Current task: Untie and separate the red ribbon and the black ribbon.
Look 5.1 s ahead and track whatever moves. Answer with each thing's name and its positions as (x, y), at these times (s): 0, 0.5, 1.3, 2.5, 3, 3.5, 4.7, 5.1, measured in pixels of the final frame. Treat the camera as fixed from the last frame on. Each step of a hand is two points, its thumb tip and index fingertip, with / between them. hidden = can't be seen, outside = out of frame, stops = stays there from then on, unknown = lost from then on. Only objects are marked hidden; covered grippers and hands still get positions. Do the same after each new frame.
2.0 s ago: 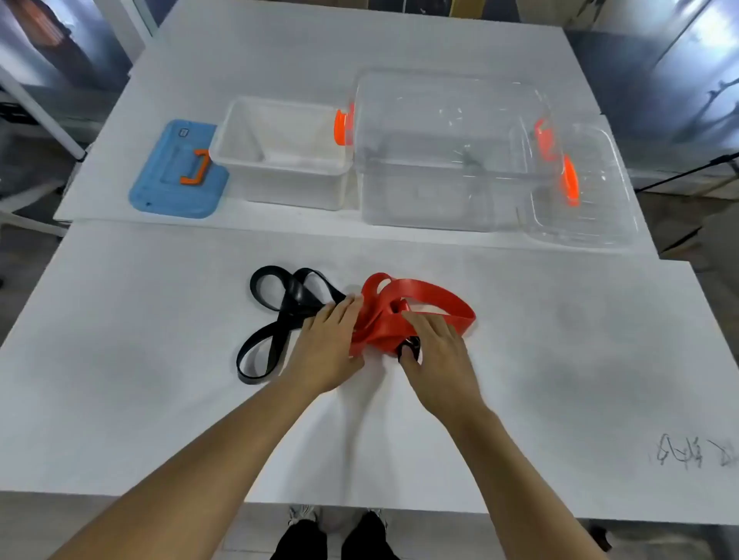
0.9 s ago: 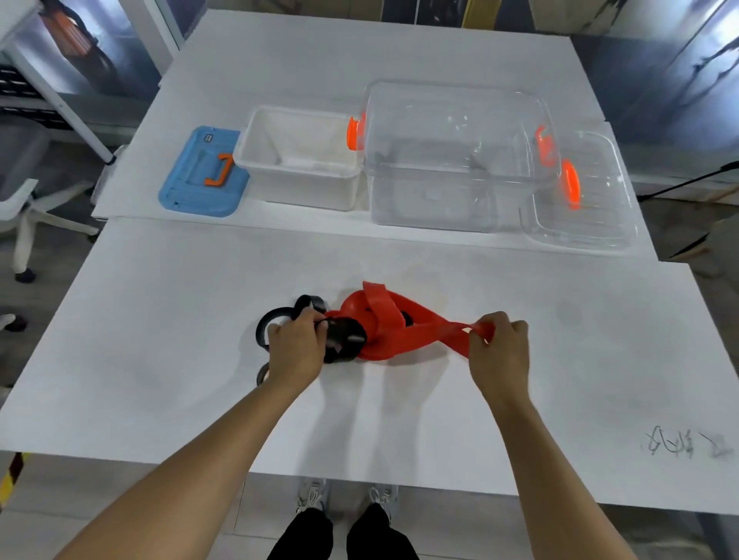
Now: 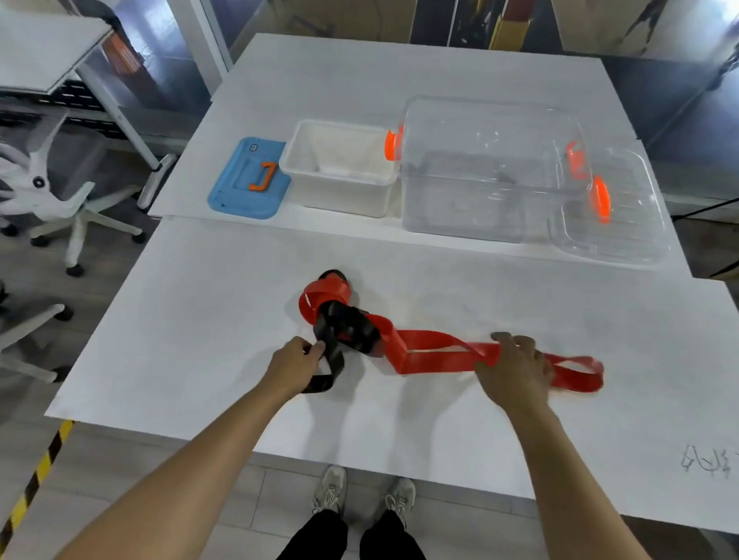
red ribbon: (427, 350) (436, 323) (434, 346) (432, 298) (395, 331) (408, 333) (495, 374) (515, 388)
black ribbon: (337, 335) (331, 356) (338, 355) (327, 348) (335, 342) (291, 347) (332, 316) (348, 339)
left hand: (321, 341)/(312, 353) (320, 380)/(314, 384) (331, 323)/(332, 341) (377, 292)/(394, 288) (372, 295)/(391, 296) (344, 322)/(352, 322) (337, 266)/(342, 278) (329, 284)/(336, 300)
right hand: (482, 364)/(493, 340) (365, 313)/(359, 304) (387, 346)/(388, 337) (493, 278)/(493, 230) (410, 346)/(380, 300) (442, 300)/(426, 291) (502, 304)/(500, 291) (374, 346)/(405, 298)

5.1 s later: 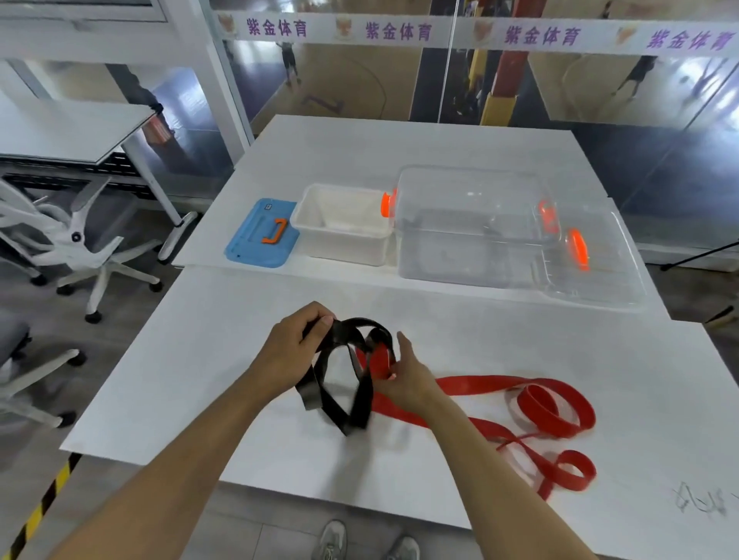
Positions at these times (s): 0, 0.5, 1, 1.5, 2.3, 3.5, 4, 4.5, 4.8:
red ribbon: (497, 416) (496, 413) (486, 427) (464, 410) (487, 416) (494, 421) (507, 422) (500, 419) (499, 415)
black ribbon: (344, 367) (339, 403) (336, 404) (331, 361) (291, 330) (348, 362) (342, 371) (336, 370) (310, 352)
left hand: (328, 318)/(333, 332) (343, 367)/(338, 359) (365, 322)/(365, 336) (339, 278)/(340, 303) (256, 218)/(252, 233) (292, 370)/(281, 380) (367, 379)/(355, 339) (347, 344)/(337, 350) (296, 324)/(296, 327)
right hand: (368, 377)/(397, 335) (395, 365)/(402, 361) (397, 381)/(396, 316) (397, 347)/(403, 346) (389, 451)/(415, 476) (405, 422)/(421, 408) (460, 439)/(464, 419) (406, 458)/(421, 431) (434, 418)/(434, 424)

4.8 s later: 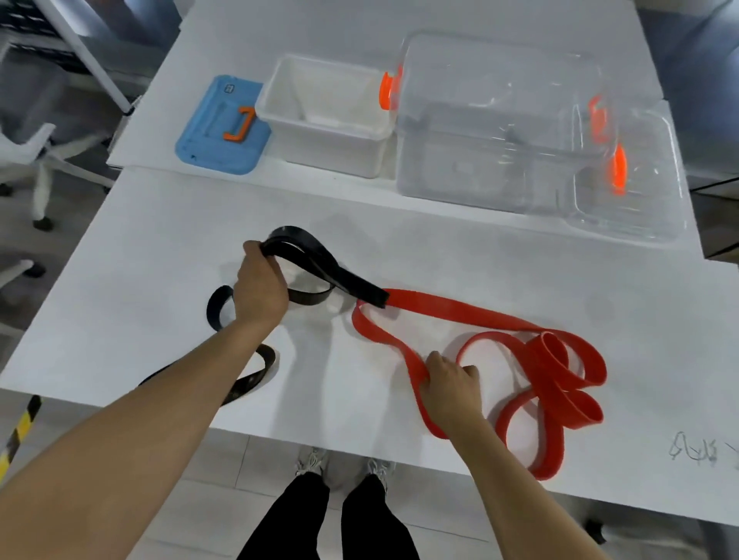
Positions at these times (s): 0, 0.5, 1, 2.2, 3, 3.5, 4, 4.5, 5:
red ribbon: (502, 364) (502, 337) (522, 362) (510, 368) (512, 370) (390, 268) (312, 273) (302, 270) (302, 270)
black ribbon: (283, 289) (274, 318) (264, 333) (266, 318) (252, 322) (156, 235) (148, 239) (384, 247) (602, 261)
left hand: (264, 255)/(264, 258) (290, 330)/(272, 333) (279, 360)/(256, 350) (262, 316)/(253, 313) (253, 318)/(249, 311) (158, 245)/(148, 237) (146, 236)/(138, 222) (383, 259)/(379, 233) (567, 307)/(575, 264)
right hand: (429, 366)/(428, 371) (426, 346)/(437, 276) (454, 358)/(466, 339) (513, 414)/(520, 379) (511, 372)/(512, 366) (385, 242)/(364, 235) (292, 260)/(284, 233) (433, 224)/(418, 229) (612, 284)/(594, 272)

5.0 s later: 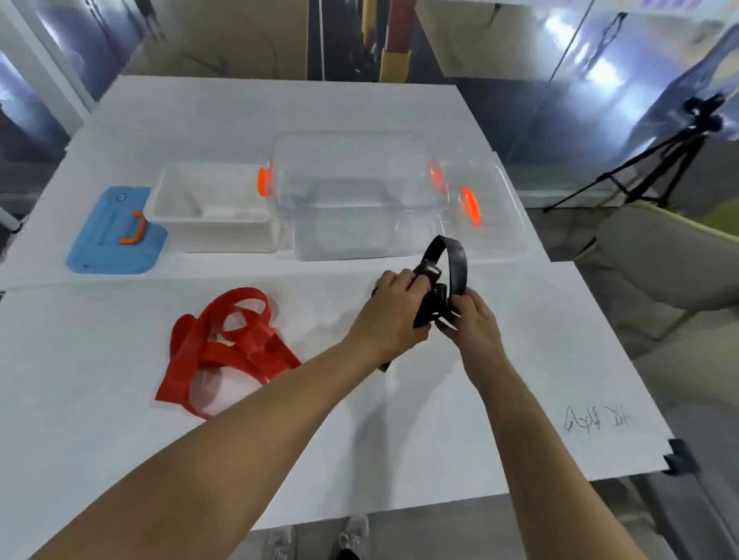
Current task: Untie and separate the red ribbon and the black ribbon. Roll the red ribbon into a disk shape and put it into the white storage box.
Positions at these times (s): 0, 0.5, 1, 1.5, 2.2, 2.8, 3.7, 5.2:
red ribbon: (225, 346) (225, 346) (231, 354) (225, 353) (240, 324) (195, 239) outside (319, 297)
black ribbon: (436, 289) (389, 317) (355, 461) stops
left hand: (425, 329)/(422, 295) (316, 385)/(322, 351) (270, 402)/(274, 389) (251, 364)/(251, 363) (136, 178)/(147, 172) unknown
right hand: (453, 303)/(440, 297) (422, 359)/(434, 342) (373, 374)/(378, 353) (260, 400)/(261, 350) (168, 251)/(167, 246) (57, 167)/(68, 145) unknown

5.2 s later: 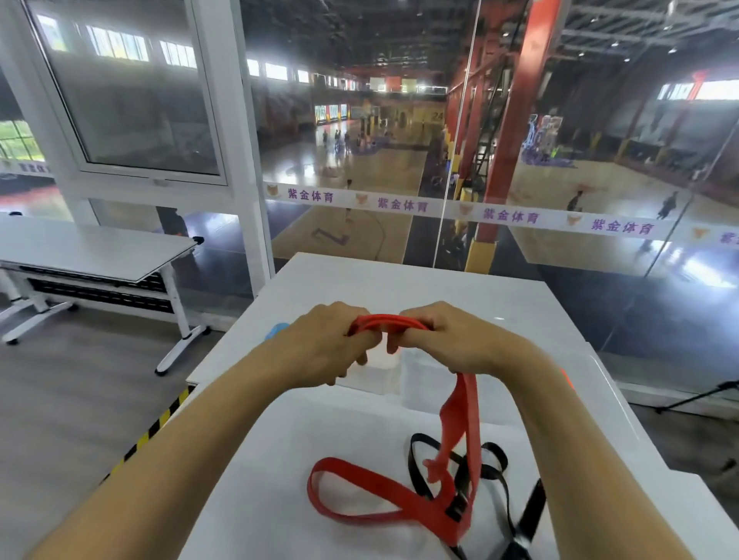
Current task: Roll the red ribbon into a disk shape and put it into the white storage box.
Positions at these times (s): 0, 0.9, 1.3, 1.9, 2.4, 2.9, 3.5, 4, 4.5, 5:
red ribbon: (445, 439) (402, 500) (403, 498) (391, 489) (397, 492) (402, 473) (402, 466) (393, 492) (387, 446) (386, 466)
left hand: (381, 326)/(376, 338) (360, 375)/(381, 388) (368, 411)/(375, 406) (394, 389)/(397, 377) (387, 415)/(392, 411) (393, 396)/(399, 384) (404, 410)/(399, 405) (394, 458)/(394, 439) (390, 400)/(383, 387) (385, 420)/(385, 402)
right hand: (393, 328)/(386, 346) (377, 407)/(370, 363) (381, 421)/(364, 378) (375, 415)/(412, 359) (370, 444)/(365, 380) (382, 431)/(392, 388) (380, 424)/(403, 384) (371, 485)/(365, 398) (365, 456)/(401, 375) (377, 445)/(385, 385)

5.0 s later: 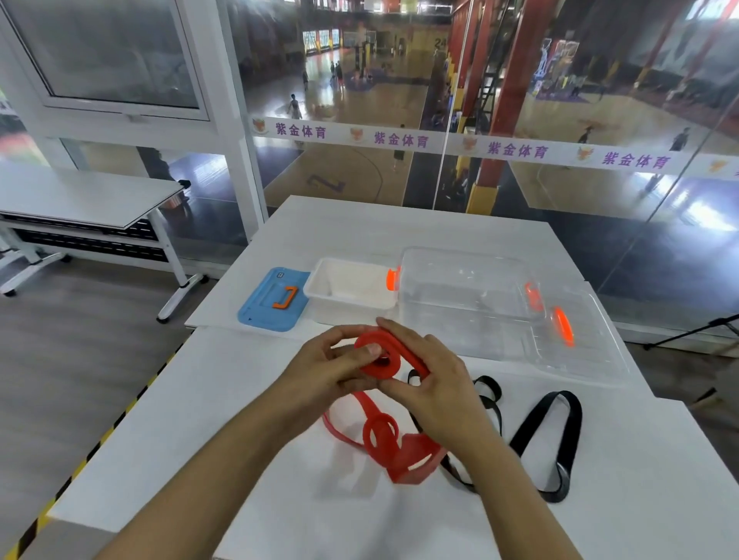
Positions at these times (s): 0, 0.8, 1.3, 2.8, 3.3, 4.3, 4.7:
red ribbon: (383, 393) (379, 355) (381, 348) (404, 335) (400, 375) (405, 330) (392, 358)
left hand: (382, 348)/(382, 333) (367, 323)/(371, 311) (386, 326)/(385, 328) (398, 298)/(395, 285) (408, 355)/(402, 334) (405, 296)/(403, 292) (389, 324)/(396, 312)
right hand: (374, 374)/(382, 315) (365, 373)/(394, 293) (356, 347)/(396, 288) (369, 355)/(408, 276) (391, 405)/(374, 300) (368, 345)/(418, 282) (374, 390)/(384, 297)

